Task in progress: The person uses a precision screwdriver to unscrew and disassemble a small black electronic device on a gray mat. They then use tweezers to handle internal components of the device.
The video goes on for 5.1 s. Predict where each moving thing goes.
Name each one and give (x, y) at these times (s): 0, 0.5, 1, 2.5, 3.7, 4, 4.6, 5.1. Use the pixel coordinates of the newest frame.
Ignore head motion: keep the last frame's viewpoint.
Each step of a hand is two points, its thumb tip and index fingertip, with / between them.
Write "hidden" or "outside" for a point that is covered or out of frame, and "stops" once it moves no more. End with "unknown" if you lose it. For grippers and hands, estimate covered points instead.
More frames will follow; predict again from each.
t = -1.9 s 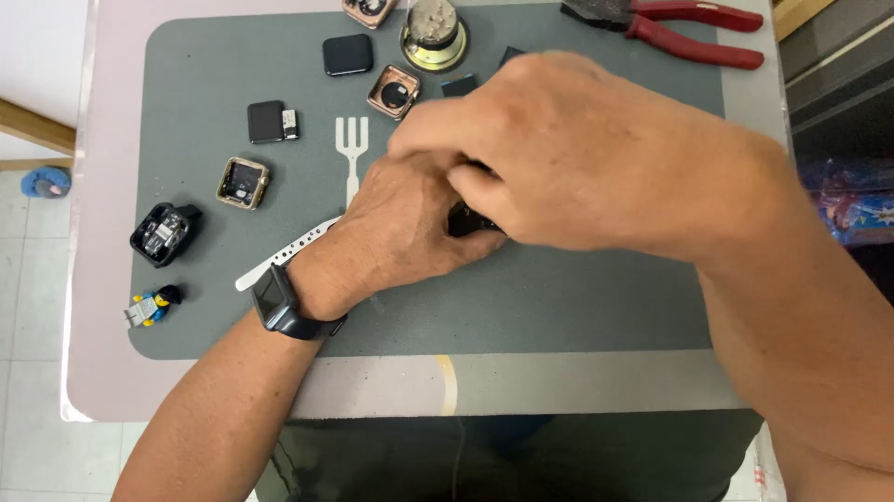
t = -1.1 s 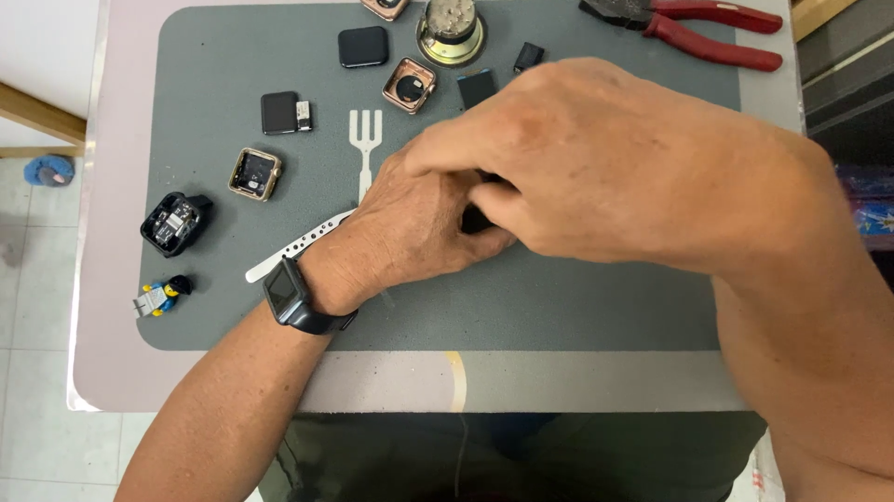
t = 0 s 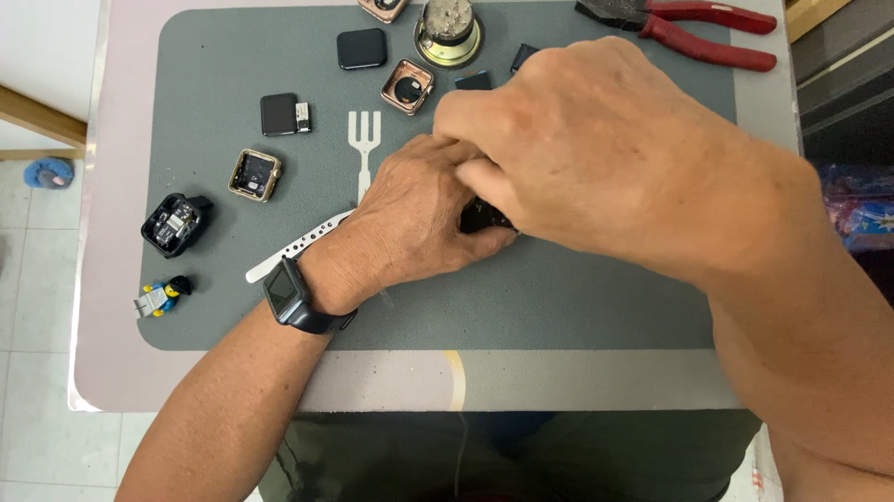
black precision screwdriver: hidden hidden hidden (509, 163) (518, 165) (514, 180) (519, 179) (523, 173)
left hand: (506, 234)/(505, 174) (500, 226)/(493, 181) (509, 228)/(500, 189) (508, 234)/(497, 197) (509, 233)/(503, 195) (509, 225)/(511, 181) (511, 228)/(507, 188) (511, 222)/(516, 179)
right hand: (490, 139)/(504, 155) (473, 162)/(495, 185) (500, 183)/(429, 195) (513, 174)/(415, 119) (511, 142)/(434, 107) (526, 168)/(430, 117) (491, 166)/(445, 128) (522, 162)/(438, 123)

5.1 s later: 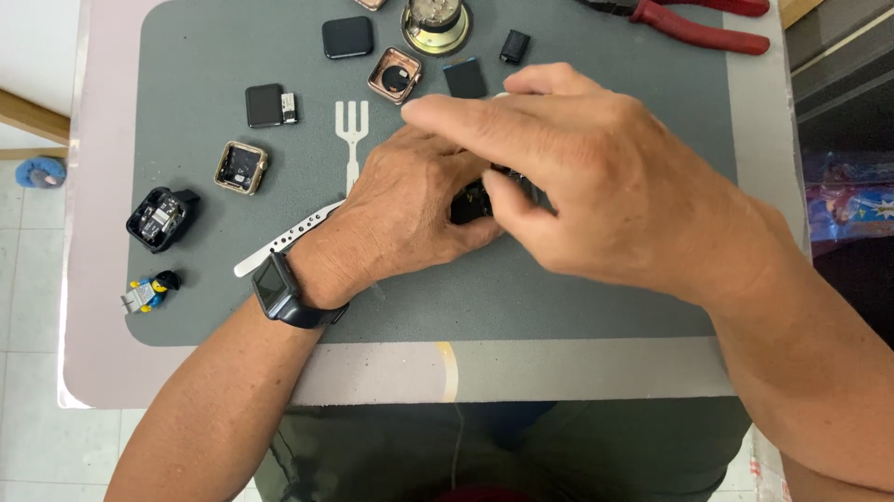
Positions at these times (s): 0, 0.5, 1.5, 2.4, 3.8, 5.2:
left hand: (500, 210)/(505, 167) (500, 226)/(484, 193) (494, 224)/(494, 180) (498, 218)/(483, 186) (501, 213)/(485, 182) (500, 220)/(500, 174)
right hand: (507, 147)/(418, 107) (486, 109)/(453, 101) (495, 132)/(438, 106) (497, 138)/(416, 129) (473, 139)/(418, 138) (483, 123)/(444, 105)

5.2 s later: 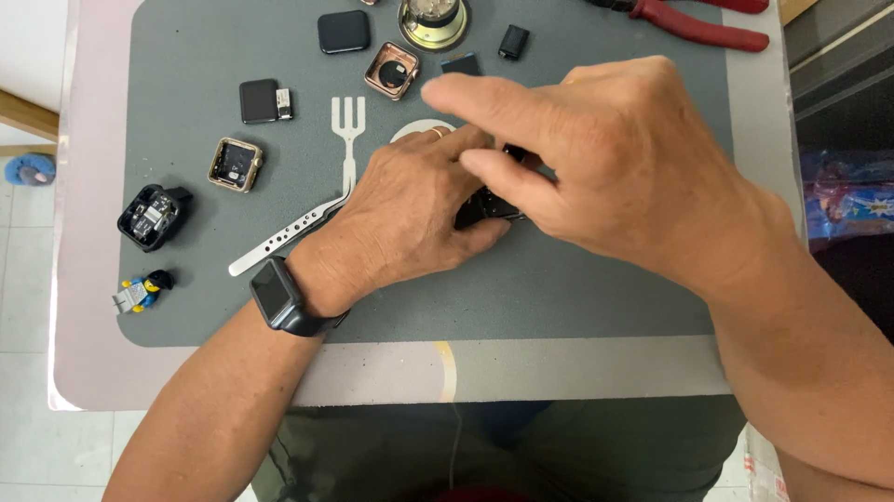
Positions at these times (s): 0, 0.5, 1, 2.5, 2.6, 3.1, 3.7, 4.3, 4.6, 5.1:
right hand: (484, 120)/(444, 101) (473, 149)/(414, 105) (510, 145)/(419, 105) (523, 136)/(446, 107) (522, 150)/(432, 110) (507, 128)/(448, 117) (502, 130)/(456, 115) (513, 121)/(450, 120) (513, 124)/(454, 116) (514, 130)/(424, 94)

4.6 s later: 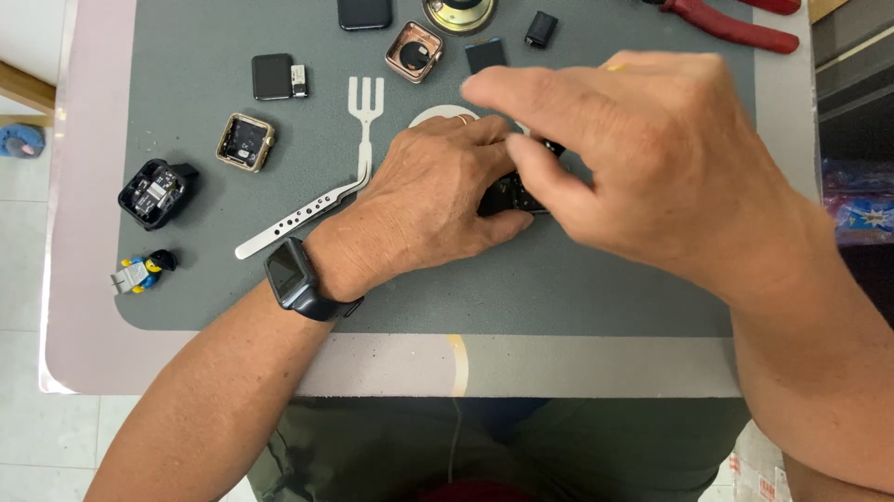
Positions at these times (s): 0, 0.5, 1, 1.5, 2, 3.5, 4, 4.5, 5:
left hand: (522, 213)/(512, 177) (525, 212)/(517, 174) (524, 215)/(529, 161) (523, 212)/(508, 179) (524, 215)/(508, 187) (530, 217)/(529, 167) (521, 213)/(544, 146) (522, 218)/(539, 162) (527, 215)/(536, 159)
right hand: (549, 112)/(490, 101) (551, 119)/(464, 75) (549, 105)/(506, 109) (539, 129)/(465, 88) (549, 128)/(470, 82) (555, 129)/(468, 98) (564, 141)/(474, 85) (548, 111)/(506, 110) (545, 118)/(487, 112)

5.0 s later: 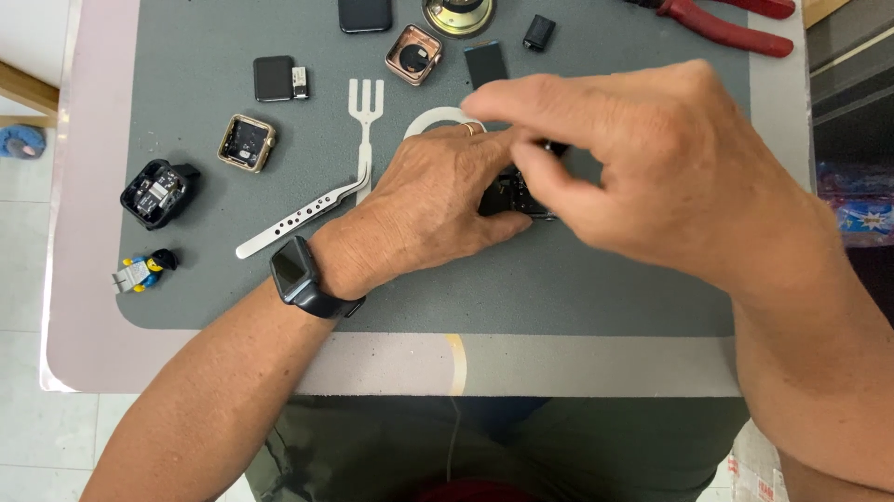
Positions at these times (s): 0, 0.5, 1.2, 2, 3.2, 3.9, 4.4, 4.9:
left hand: (523, 216)/(531, 161) (520, 220)/(536, 151) (522, 218)/(515, 175) (523, 216)/(537, 160) (521, 216)/(523, 170) (523, 219)/(531, 168) (519, 214)/(525, 174) (524, 217)/(526, 175)
right hand: (539, 121)/(482, 115) (543, 138)/(469, 100) (528, 126)/(480, 126) (539, 117)/(496, 110) (511, 125)/(477, 126) (525, 118)/(497, 120) (544, 146)/(466, 125) (541, 116)/(496, 118)

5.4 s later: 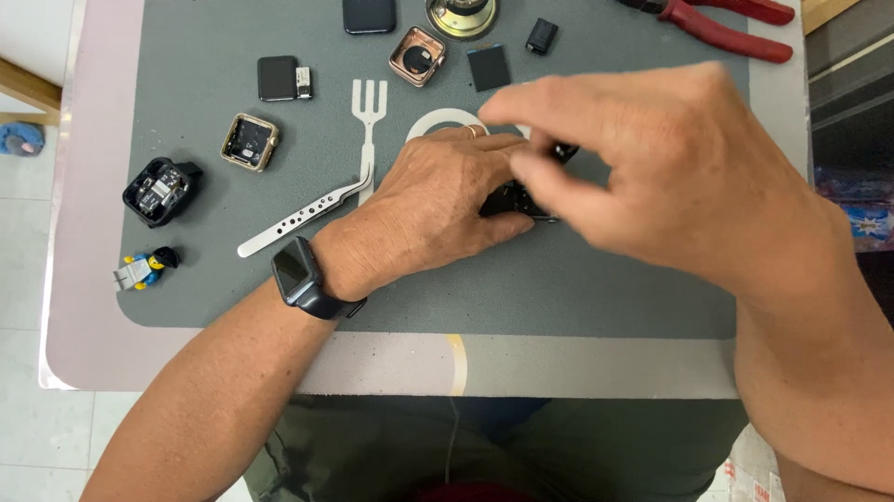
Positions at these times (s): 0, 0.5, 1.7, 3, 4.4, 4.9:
black precision screwdriver: (563, 151) (562, 154) (569, 148) (558, 159) (576, 143) (610, 141)
left hand: (525, 218)/(524, 190) (524, 219)/(542, 163) (524, 218)/(533, 171) (516, 216)/(532, 157) (513, 219)/(531, 155) (396, 177)/(370, 115)
right hand: (539, 134)/(501, 124) (549, 143)/(493, 125) (543, 127)/(502, 110) (550, 158)/(479, 115) (576, 138)/(498, 105) (567, 132)/(540, 67)

